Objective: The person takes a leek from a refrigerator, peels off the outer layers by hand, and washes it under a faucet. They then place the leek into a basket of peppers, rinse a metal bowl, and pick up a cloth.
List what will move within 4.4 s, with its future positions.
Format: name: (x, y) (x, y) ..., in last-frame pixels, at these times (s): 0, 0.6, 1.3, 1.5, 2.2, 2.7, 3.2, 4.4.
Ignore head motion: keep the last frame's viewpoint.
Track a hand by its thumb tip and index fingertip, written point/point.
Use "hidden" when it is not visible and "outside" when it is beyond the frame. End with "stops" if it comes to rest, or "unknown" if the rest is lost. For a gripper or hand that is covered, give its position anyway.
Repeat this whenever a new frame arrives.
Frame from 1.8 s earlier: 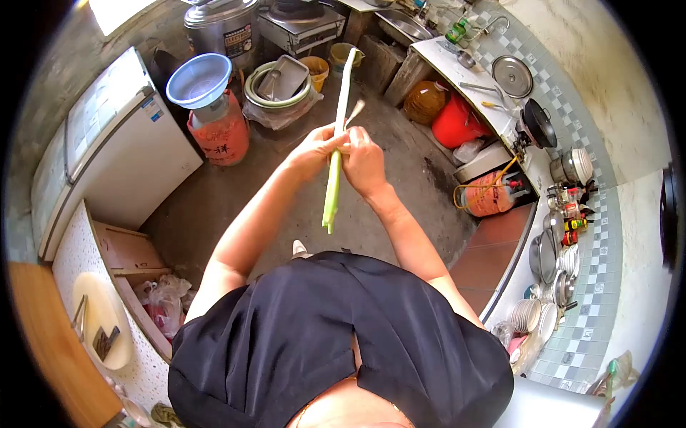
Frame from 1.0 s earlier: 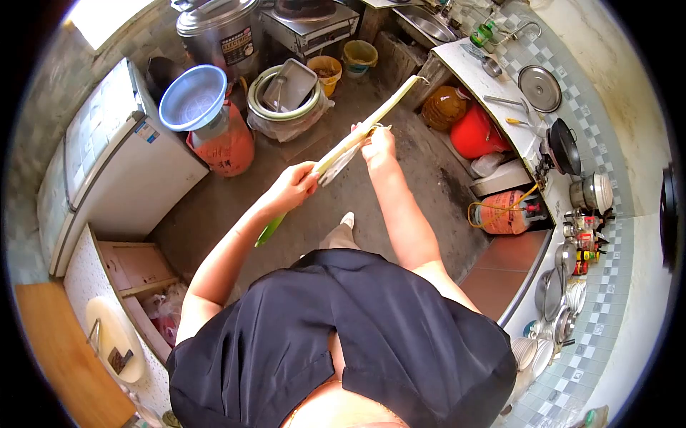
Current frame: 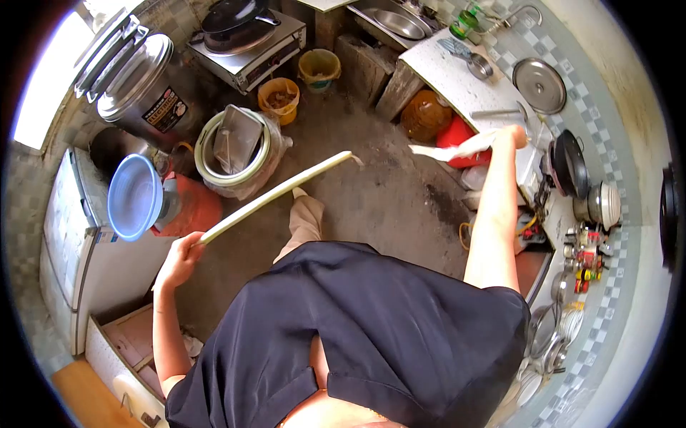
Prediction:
long white and green leek: (270, 197) (261, 112) (301, 54) (302, 50) (306, 33) (288, 35) (279, 42) (266, 18)
pale outer leek peel: (461, 150) (369, 81) (322, 68) (318, 75) stops
left hand: (202, 244)/(205, 237) (232, 141)/(232, 137) (303, 71)/(300, 73) unknown
right hand: (513, 125)/(511, 126) (368, 34)/(365, 29) (317, 37)/(323, 39) (321, 38)/(329, 38) (319, 11)/(318, 13) (321, 5)/(323, 8) (321, 13)/(324, 16) (316, 24)/(309, 19)

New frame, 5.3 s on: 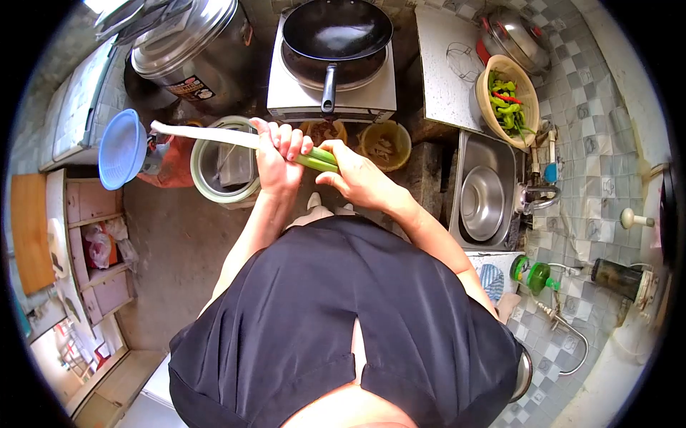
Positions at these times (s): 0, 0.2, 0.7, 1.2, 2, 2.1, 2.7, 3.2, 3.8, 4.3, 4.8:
long white and green leek: (244, 139) (237, 124) (237, 116) (261, 103) (449, 123) (479, 176) (486, 198) (486, 195) (473, 191) (480, 187) (483, 181)
left hand: (251, 117)/(274, 140) (251, 107)/(276, 130) (276, 103)/(297, 130) (274, 106)/(290, 139) (408, 191)/(392, 188) (420, 198)/(407, 192) (456, 192)/(447, 184) (476, 195)/(468, 186) (487, 171)/(474, 171) (462, 168)/(457, 162) (459, 162)/(461, 156)
right hand: (324, 168)/(326, 148) (325, 162)/(329, 142) (327, 151)/(331, 150) (346, 152)/(353, 174) (433, 179)/(439, 178) (491, 199)/(482, 198) (508, 227)/(508, 223) (494, 192)/(486, 191) (492, 210)/(491, 207) (499, 202)/(494, 198) (493, 209)/(490, 211)

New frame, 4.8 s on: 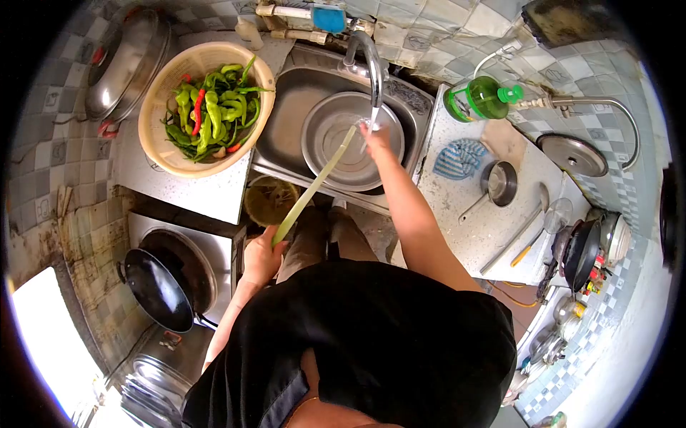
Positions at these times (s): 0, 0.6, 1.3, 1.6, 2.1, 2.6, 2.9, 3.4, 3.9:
long white and green leek: (316, 185) (318, 174) (360, 144) (402, 118) (395, 162) (392, 168) (403, 174) (420, 190) (421, 190)
left hand: (285, 240)/(278, 229) (287, 234)/(279, 227) (295, 188)/(289, 179) (340, 132)/(333, 126) (335, 99)/(344, 103) (337, 100)/(350, 99) (357, 100)/(360, 96) (360, 108)/(369, 104) (345, 102)/(365, 105)
right hand: (366, 121)/(368, 123) (346, 109)/(343, 115) (395, 103)/(377, 111) (432, 100)/(421, 92) (417, 172)/(429, 143) (413, 194)/(415, 170) (420, 207)/(419, 186) (442, 227)/(437, 210) (457, 225)/(454, 208)

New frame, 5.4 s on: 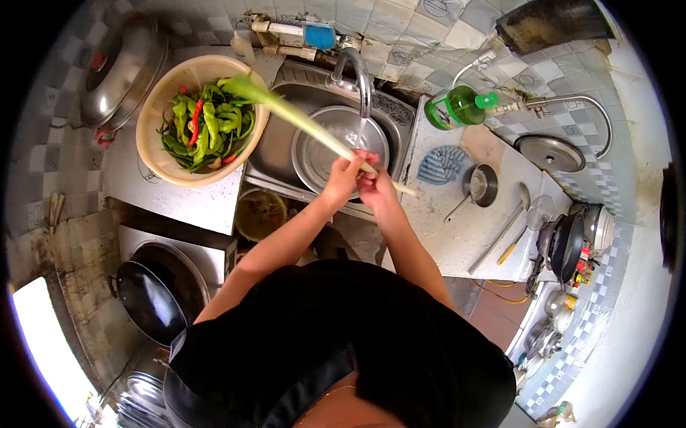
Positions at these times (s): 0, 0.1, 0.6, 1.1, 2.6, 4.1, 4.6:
long white and green leek: (316, 131) (286, 140) (248, 167) (242, 165) (267, 114) (267, 158) (352, 155)
left hand: (360, 147)/(367, 151) (345, 146)/(350, 148) (305, 144)/(309, 144) (290, 148)/(294, 145) (280, 107)/(289, 110) (161, 178)/(183, 164) (250, 189)/(251, 180)
right hand: (377, 162)/(371, 162) (360, 149)/(351, 151) (338, 124)/(329, 127) (352, 147)/(352, 134) (335, 120)/(334, 127) (364, 121)/(362, 117) (425, 113)/(419, 113)

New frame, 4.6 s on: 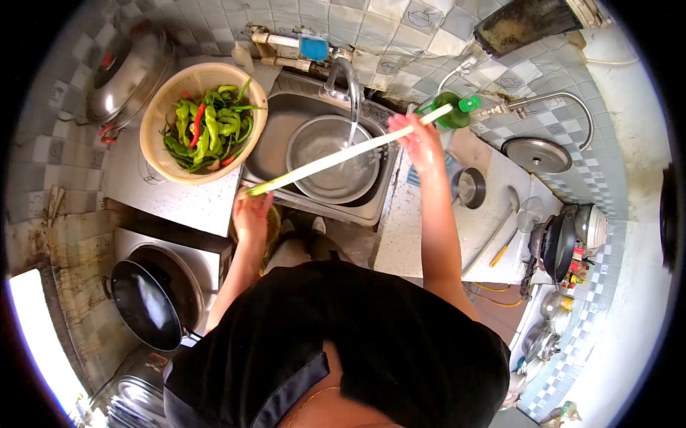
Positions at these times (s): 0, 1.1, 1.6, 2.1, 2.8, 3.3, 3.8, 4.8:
long white and green leek: (343, 155) (415, 203) (402, 194) (390, 199) (357, 153) (270, 142) (246, 179) (211, 167)
left hand: (247, 189)/(248, 181) (345, 117)/(353, 117) (337, 121)/(347, 120) (320, 116)/(333, 125) (355, 143)/(361, 146) (309, 137)/(315, 133) (268, 166)/(273, 159) (211, 159)/(218, 149)
right hand: (410, 115)/(405, 115) (423, 209)/(424, 202) (412, 203)/(411, 195) (406, 203)/(403, 198) (398, 174)/(389, 172) (338, 132)/(333, 131) (340, 143)/(341, 144) (339, 143)/(342, 149)

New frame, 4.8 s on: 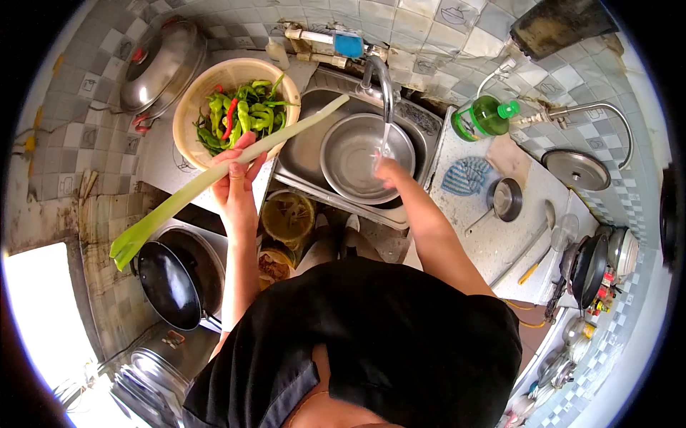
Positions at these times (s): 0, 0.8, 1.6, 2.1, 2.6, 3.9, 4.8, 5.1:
long white and green leek: (236, 163) (245, 138) (233, 125) (231, 131) (228, 136) (221, 141) stops
left hand: (233, 157)/(241, 146) (256, 135)/(264, 129) (211, 131)/(226, 126) (221, 141)/(212, 132) (206, 147)/(205, 146) (195, 149)/(189, 142) (279, 193)/(275, 179) (280, 205)/(281, 197)
right hand: (375, 142)/(378, 149) (359, 144)/(360, 139) (351, 154)/(356, 150) (232, 123)/(222, 118) (220, 139)/(217, 132) (312, 93)/(310, 90) (364, 169)/(366, 160) (348, 170)/(343, 169)

